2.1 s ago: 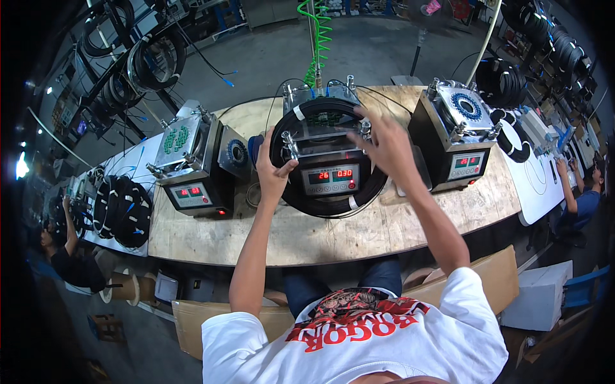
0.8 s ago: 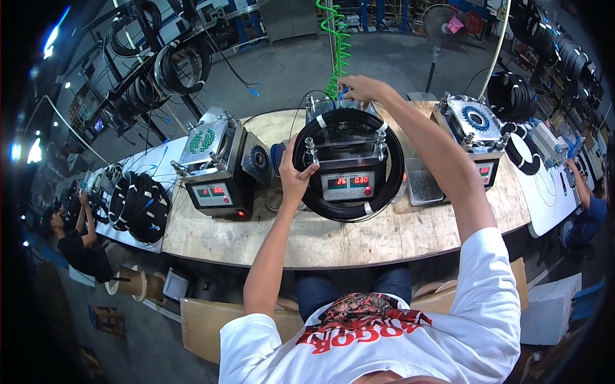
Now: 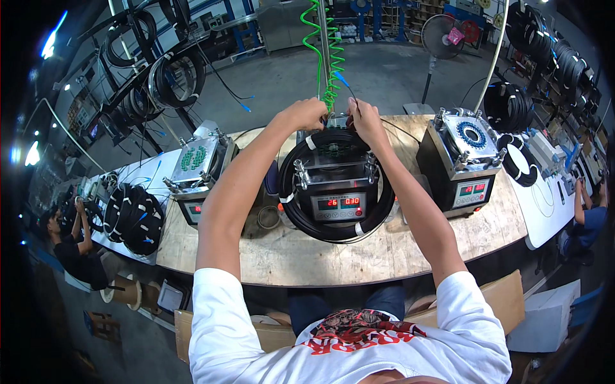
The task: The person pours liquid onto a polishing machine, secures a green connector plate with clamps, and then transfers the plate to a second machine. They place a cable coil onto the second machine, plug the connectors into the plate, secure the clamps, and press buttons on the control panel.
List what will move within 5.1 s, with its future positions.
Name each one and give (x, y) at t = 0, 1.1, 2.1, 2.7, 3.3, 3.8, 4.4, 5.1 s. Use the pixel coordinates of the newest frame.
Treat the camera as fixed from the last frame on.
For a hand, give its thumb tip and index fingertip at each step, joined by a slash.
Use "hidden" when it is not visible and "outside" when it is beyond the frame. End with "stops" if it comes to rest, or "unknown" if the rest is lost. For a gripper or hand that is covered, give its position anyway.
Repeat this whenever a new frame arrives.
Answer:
black cable coil: (336, 185) (335, 187) (335, 191) (335, 190) (336, 202) (340, 297) (340, 278) (339, 276)
left hand: (318, 127)/(324, 120) (273, 124)/(272, 113) (284, 136)/(292, 139) (295, 186)/(278, 169) (280, 192)/(269, 146) (300, 285)/(298, 252) (305, 260)/(298, 247) (293, 159)/(293, 150)
right hand: (351, 99)/(351, 109) (361, 126)/(361, 129) (383, 178)/(389, 149) (384, 178)/(392, 156) (395, 178)/(404, 144) (383, 274)/(389, 254) (376, 253)/(382, 238) (383, 135)/(381, 137)

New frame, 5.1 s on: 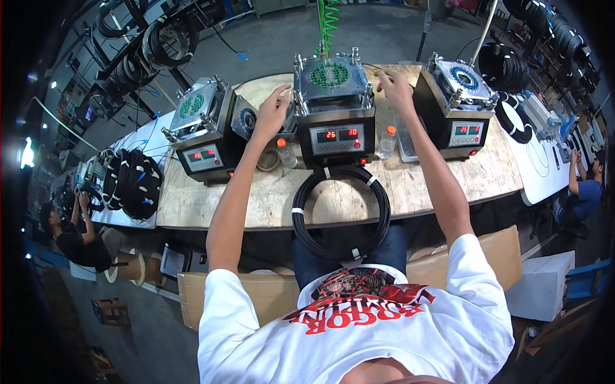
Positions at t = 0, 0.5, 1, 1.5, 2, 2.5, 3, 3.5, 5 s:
metal plate with green connectors: (330, 77) (321, 63) (299, 49) (287, 49) stops
metal spray gun on green hose: hidden hidden hidden hidden hidden (319, 51) (385, 47) (322, 62) (352, 60)
left hand: (288, 96)/(288, 89) (298, 80)/(296, 69) (289, 75)/(277, 85) (277, 72)/(274, 78) (289, 79)/(282, 63) (289, 78)/(280, 58) (335, 59)/(326, 42) (338, 79)/(336, 72) (296, 84)/(280, 64)
right hand: (375, 73)/(373, 76) (347, 51)/(349, 57) (332, 49)/(330, 45) (338, 60)/(336, 61) (329, 27)/(323, 22) (328, 1)/outside outside (345, 15)/(355, 6) (341, 57)/(334, 62)

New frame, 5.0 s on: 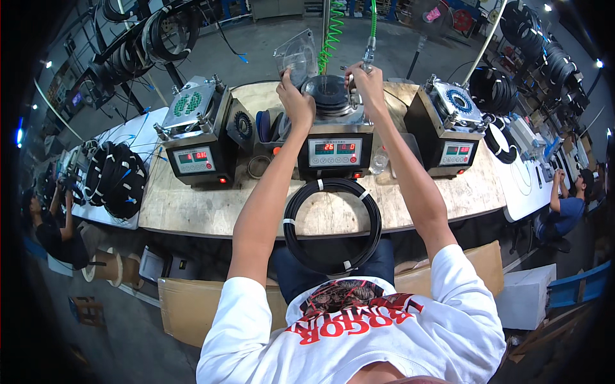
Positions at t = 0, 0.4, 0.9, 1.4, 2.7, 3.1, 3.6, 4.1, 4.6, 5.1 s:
metal spray gun on green hose: (361, 75) (366, 75) (342, 66) (341, 55) (373, 75) (371, 76) (378, 80) (370, 81) (352, 74) (344, 80)
round black polishing pad: (329, 91) (329, 91) (329, 91) (329, 91) (329, 91) (329, 91) (335, 91) (332, 90) (305, 68) (305, 62)
left hand: (301, 93)/(287, 70) (306, 95)/(289, 75) (306, 92)/(288, 76) (308, 94)/(292, 81) (303, 90)/(281, 77) (296, 87)/(285, 72) (319, 104)/(333, 88) (315, 101)/(328, 96) (301, 80)/(311, 68) (302, 82)/(308, 68)
right hand: (350, 71)/(344, 75) (359, 66)/(352, 69) (340, 56)/(332, 58) (341, 43)/(336, 42) (370, 66)/(365, 66) (367, 70)/(361, 69) (372, 74)/(366, 74) (364, 73)/(359, 74) (344, 73)/(339, 74) (341, 70)/(336, 71)

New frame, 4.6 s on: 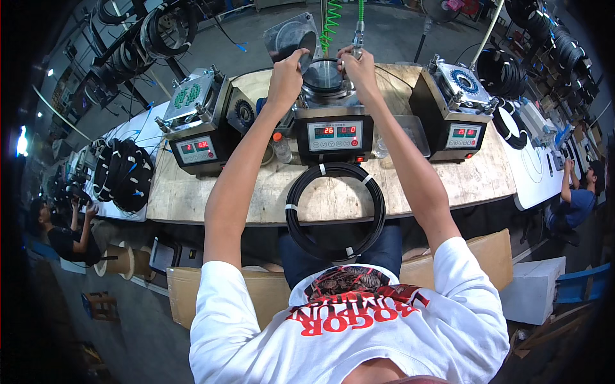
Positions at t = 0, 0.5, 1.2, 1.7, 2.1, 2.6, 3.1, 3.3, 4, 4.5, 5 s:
metal spray gun on green hose: (352, 56) (344, 62) (351, 60) (388, 57) (392, 59) (392, 61) (394, 62) (394, 60) (376, 52) (362, 59) hidden
round black polishing pad: (302, 51) (301, 45) (312, 49) (329, 75) (333, 75) (328, 75) stops
left hand: (300, 64)/(309, 52) (301, 65)/(306, 51) (306, 69)/(316, 49) (304, 84)/(320, 76) (328, 89)/(336, 78) (338, 75)/(334, 65) (341, 85)/(332, 66) (340, 83)/(333, 65) (283, 62)/(279, 47) (292, 69)/(289, 50) (288, 67)/(291, 55)
right hand: (344, 55)/(339, 57) (340, 52)/(336, 53) (348, 55)/(344, 53) (383, 49)/(378, 47) (385, 50)/(380, 47) (387, 52)/(383, 50) (387, 54)/(383, 52) (388, 52)/(383, 51) (371, 50)/(376, 51) (361, 51)/(360, 52) (399, 129)/(390, 115)

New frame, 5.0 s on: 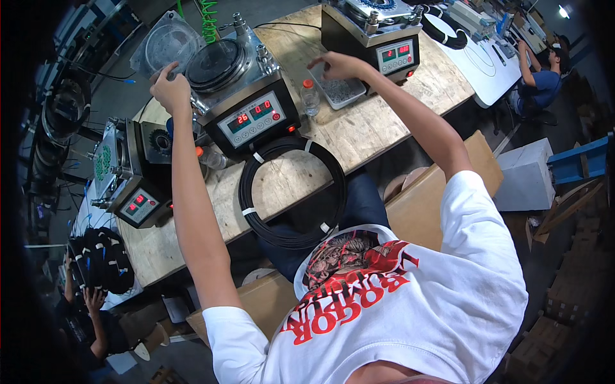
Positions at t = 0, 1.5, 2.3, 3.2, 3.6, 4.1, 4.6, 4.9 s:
metal plate with green connectors: (168, 46) (173, 43) (167, 51) (169, 45) (172, 43) (186, 32) (206, 30) (212, 45)
clear bottle with orange cap: (309, 98) (238, 35) (208, 35) (307, 59) (313, 88) stops
left hand: (180, 72)/(178, 59) (180, 72)/(166, 58) (176, 80)/(154, 71) (176, 73)/(152, 78) (180, 69)/(166, 72) (177, 66)/(175, 70) (199, 66)/(170, 43) (189, 69)/(185, 65)
right hand: (324, 76)/(309, 66) (265, 25)/(243, 21) (219, 35)/(204, 27) (302, 64)/(306, 46) (312, 99)/(314, 76) (263, 22)/(261, 21) (236, 16)/(236, 10) (245, 25)/(245, 21)

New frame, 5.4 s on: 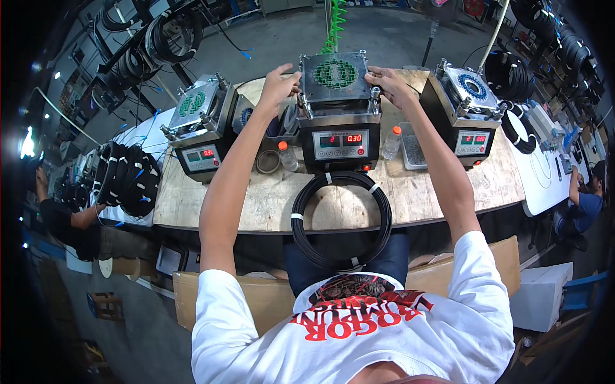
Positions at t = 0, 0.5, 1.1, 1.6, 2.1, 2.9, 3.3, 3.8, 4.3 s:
black cable coil: (342, 220) (342, 220) (342, 220) (342, 220) (342, 220) (341, 225) (361, 231) (453, 166) (491, 122)
left hand: (300, 75)/(293, 69) (310, 109)/(301, 80) (317, 92)/(301, 65) (332, 60)/(321, 50) (301, 70)/(300, 57) (306, 208)/(297, 195) (317, 204)/(299, 192) (404, 122)/(384, 113) (450, 90)/(434, 87)
right hand: (363, 76)/(363, 70) (371, 84)/(370, 74) (352, 93)/(361, 70) (347, 60)/(347, 55) (374, 73)/(374, 63) (371, 201)/(379, 187) (390, 201)/(401, 183) (482, 146)/(483, 139) (509, 109)/(508, 105)

